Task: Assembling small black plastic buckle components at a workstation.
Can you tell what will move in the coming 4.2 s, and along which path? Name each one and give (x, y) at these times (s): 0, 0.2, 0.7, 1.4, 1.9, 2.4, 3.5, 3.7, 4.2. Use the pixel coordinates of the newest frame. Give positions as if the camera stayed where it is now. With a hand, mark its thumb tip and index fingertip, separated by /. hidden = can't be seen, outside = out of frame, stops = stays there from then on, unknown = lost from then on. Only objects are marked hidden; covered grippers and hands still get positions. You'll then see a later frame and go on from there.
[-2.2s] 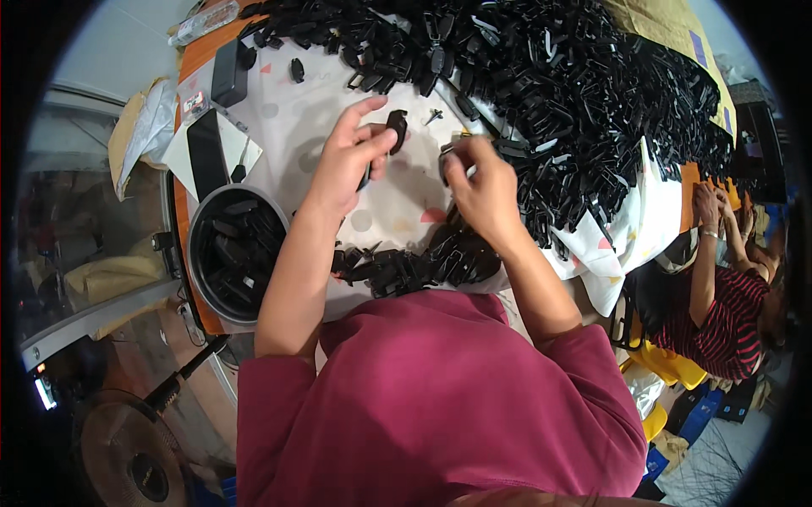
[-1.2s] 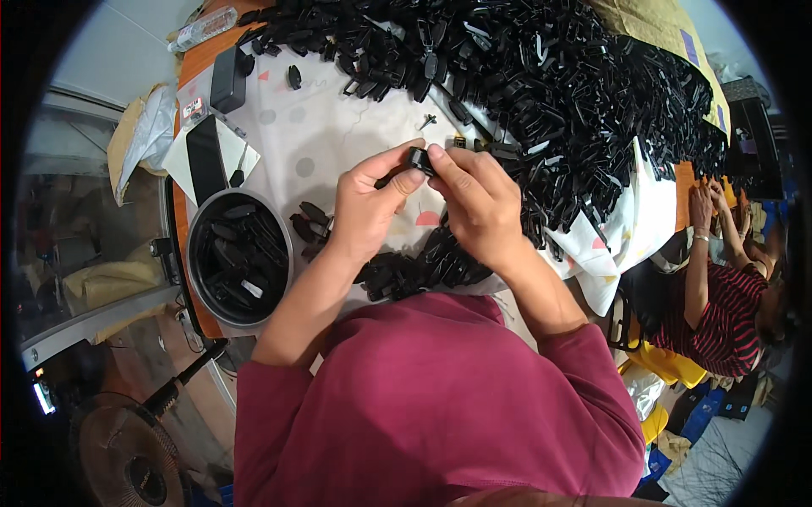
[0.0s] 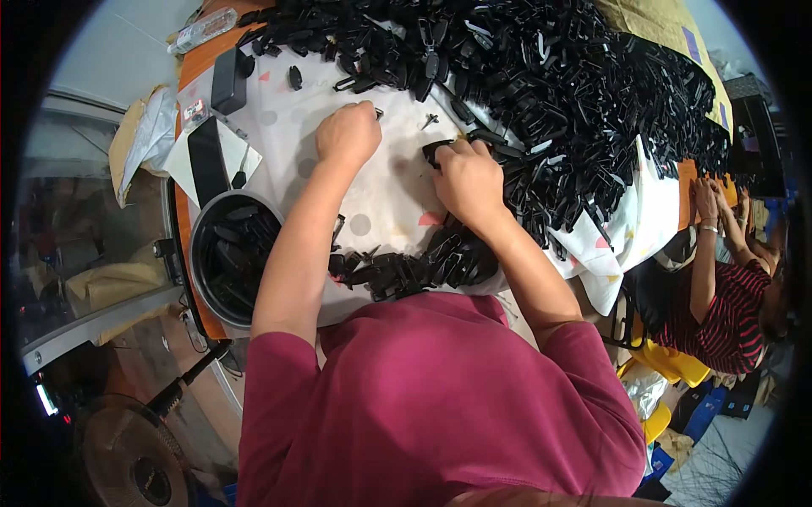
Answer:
assembled black buckles: hidden hidden (370, 156) (398, 203) (388, 181) (380, 163) (375, 180) (378, 191) (389, 234)
black buckle cover: (378, 114) (390, 115) (415, 141) (427, 152) hidden hidden hidden hidden hidden
black buckle frame: (438, 151) (440, 131) (445, 143) (440, 161) hidden hidden hidden hidden hidden
black buckle cover: hidden hidden hidden hidden (434, 140) (410, 124) (418, 164) (416, 169) (420, 181)
black buckle frame: hidden hidden hidden hidden hidden (465, 143) (442, 165) (440, 168) (432, 189)
left hand: (368, 119)/(367, 119) (387, 126)/(378, 123) (417, 162)/(412, 130) (418, 152)/(426, 138) (417, 127)/(409, 124) (406, 119)/(410, 106) (421, 182)/(415, 145) (415, 183)/(413, 149) (398, 181)/(413, 165)
right hand: (438, 171)/(447, 162) (439, 144)/(450, 135) (472, 132)/(460, 137) (432, 173)/(435, 156) (463, 158)/(457, 143) (470, 151)/(472, 136) (458, 148)/(455, 157) (452, 154)/(457, 166) (422, 199)/(427, 183)

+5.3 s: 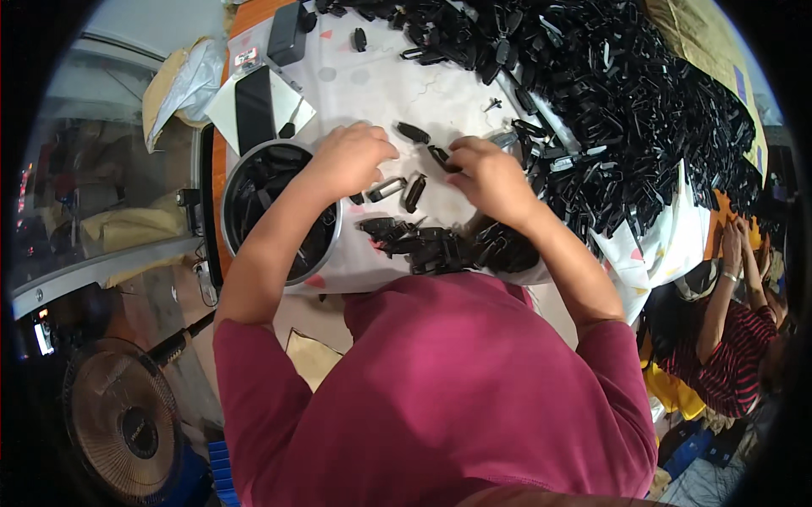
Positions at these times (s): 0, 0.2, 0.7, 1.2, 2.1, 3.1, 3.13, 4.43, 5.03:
black buckle cover: (412, 132) (425, 137) (492, 127) (484, 140) hidden hidden hidden hidden hidden
black buckle frame: (443, 158) (499, 149) (513, 130) (505, 145) hidden hidden hidden hidden hidden
black buckle cover: hidden hidden hidden hidden (423, 57) (474, 122) (474, 123) (481, 136) hidden
black buckle frame: (415, 193) (415, 193) hidden hidden (439, 190) (538, 131) (533, 130) (499, 144) hidden
left hand: (376, 166)/(392, 154) (409, 144)/(421, 132) (492, 152)/(475, 126) (484, 158)/(492, 125) (416, 63)/(412, 53) (482, 143)/(476, 117) (484, 143)/(477, 113) (494, 145)/(497, 120) (408, 62)/(410, 62)
right hand: (454, 179)/(455, 163) (488, 162)/(498, 156) (533, 118)/(519, 126) (521, 134)/(519, 150) (431, 200)/(444, 184) (537, 141)/(542, 129) (533, 141)/(540, 127) (511, 169)/(511, 141) (399, 201)/(385, 182)

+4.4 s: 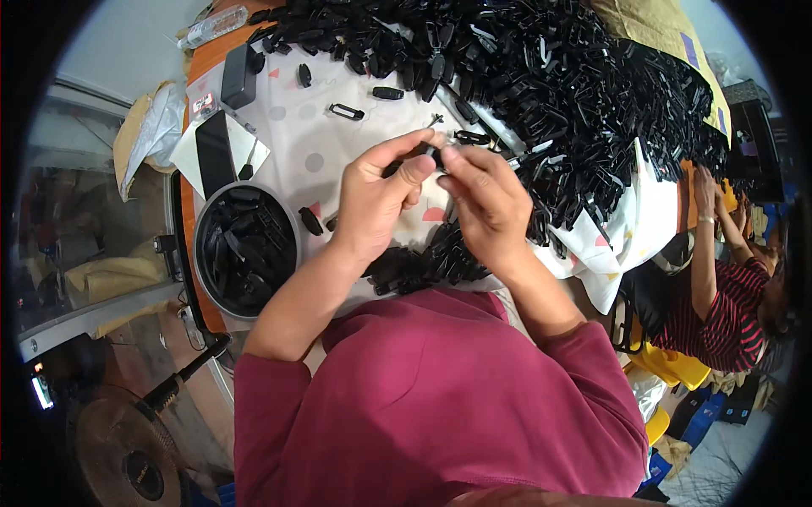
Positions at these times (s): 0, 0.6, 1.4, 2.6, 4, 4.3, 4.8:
black buckle cover: (388, 93) (388, 93) (415, 109) (380, 168) hidden hidden hidden
black buckle frame: (332, 223) (342, 224) (445, 113) (383, 179) hidden hidden hidden
black buckle frame: (346, 112) (346, 112) (346, 112) (346, 112) (346, 112) (342, 114) (373, 89)
black buckle cover: (311, 221) (311, 221) hidden hidden (316, 202) (370, 176) (387, 161)
left hand: (428, 159)/(431, 135) (349, 91)/(352, 90) (420, 128)/(416, 101) (358, 169)/(371, 152) (266, 217)/(242, 203) (333, 120)/(341, 109) (377, 176)/(373, 164)
right hand: (451, 179)/(444, 152) (358, 225)/(343, 209) (449, 133)/(455, 114) (395, 188)/(395, 165) (323, 217)/(331, 199) (374, 193)/(385, 177) (378, 92)/(372, 79)

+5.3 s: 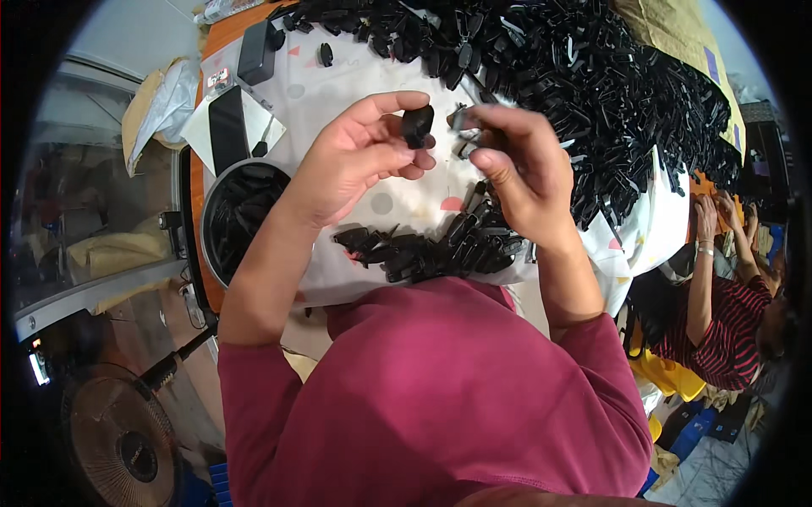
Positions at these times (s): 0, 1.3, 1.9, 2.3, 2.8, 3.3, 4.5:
black buckle frame: (462, 120) (303, 156) hidden hidden hidden hidden hidden
black buckle cover: (417, 125) (300, 142) hidden hidden hidden hidden hidden
small heap of black buckle parts: (434, 251) (455, 247) (470, 190) (475, 177) (453, 149) (476, 142) (476, 142)
black buckle cover: hidden hidden (427, 162) (424, 164) (384, 145) (369, 145) (384, 169)
left hand: (413, 140)/(427, 102) (289, 116)/(309, 107) (414, 165)/(407, 158) (416, 167)/(401, 165) (388, 156)/(377, 138) (375, 159)/(367, 135) (395, 135)/(396, 137)
right hand: (472, 153)/(476, 116) (364, 266)/(343, 246) (488, 216)/(485, 190) (467, 242)/(446, 230) (441, 214)/(436, 187) (410, 131)/(404, 129) (479, 103)/(478, 103)

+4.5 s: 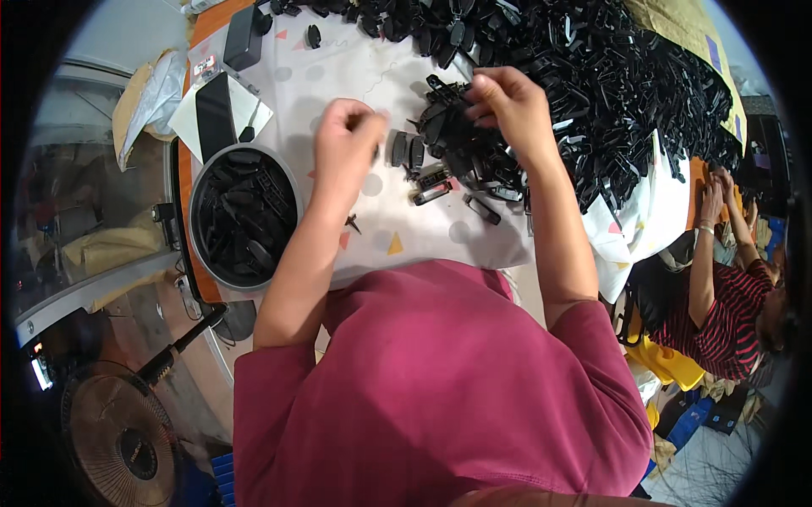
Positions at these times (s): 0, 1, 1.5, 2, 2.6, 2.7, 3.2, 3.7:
black buckle cover: (374, 150) (374, 143) (406, 183) (279, 178) hidden hidden hidden hidden
black buckle cover: (398, 148) (416, 120) (419, 126) (284, 168) hidden hidden hidden hidden
black buckle frame: (467, 86) (444, 119) (434, 134) hidden hidden hidden hidden hidden
black buckle cover: hidden hidden hidden (383, 144) (386, 135) (418, 138) (436, 149) (429, 148)
black buckle frame: hidden hidden hidden (435, 181) (480, 159) (469, 148) (464, 153) (442, 155)
left hand: (385, 113)/(387, 117) (420, 136)/(409, 110) (421, 128)/(429, 111) (305, 159)/(294, 146) (386, 147)/(373, 141) (415, 147)/(402, 140) (443, 166)/(416, 137) (446, 169)/(426, 148)
right hand: (474, 80)/(473, 82) (459, 131)/(456, 101) (445, 150)/(442, 122) (439, 196)/(436, 167) (470, 162)/(468, 144) (485, 150)/(483, 136) (472, 160)/(468, 126) (472, 173)/(449, 140)

